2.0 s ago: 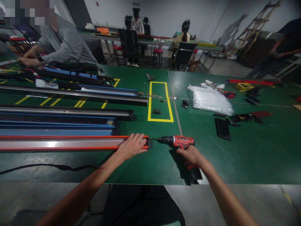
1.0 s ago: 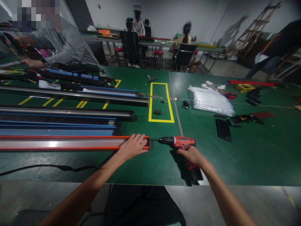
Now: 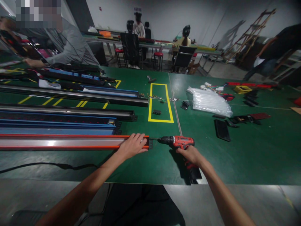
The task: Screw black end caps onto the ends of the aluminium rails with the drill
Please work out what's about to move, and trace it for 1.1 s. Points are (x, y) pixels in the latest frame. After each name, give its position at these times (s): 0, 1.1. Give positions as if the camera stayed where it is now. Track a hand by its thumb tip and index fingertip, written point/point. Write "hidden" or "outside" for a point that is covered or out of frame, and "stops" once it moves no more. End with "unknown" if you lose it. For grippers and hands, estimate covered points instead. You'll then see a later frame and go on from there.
orange-edged aluminium rail: (72, 143) (83, 139)

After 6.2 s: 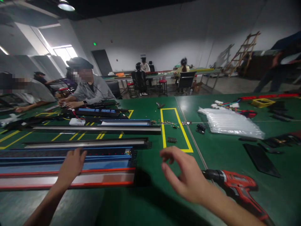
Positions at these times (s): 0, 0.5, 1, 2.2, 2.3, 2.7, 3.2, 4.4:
black-edged aluminium rail: (92, 130) (94, 128) (95, 129) (76, 130) (73, 133) (59, 172) (41, 220) (60, 205)
left hand: (86, 152)/(83, 149) (104, 133)/(108, 130) (102, 132)/(106, 132) (85, 135)/(92, 135) (80, 140)/(88, 140) (58, 179)/(71, 175) outside/(59, 218) (54, 219)/(65, 214)
right hand: (164, 168)/(158, 158) (152, 135)/(153, 126) (149, 135)/(152, 128) (159, 145)/(165, 135) (163, 151)/(168, 139) (170, 182)/(175, 165) (172, 218)/(176, 194) (157, 208)/(162, 187)

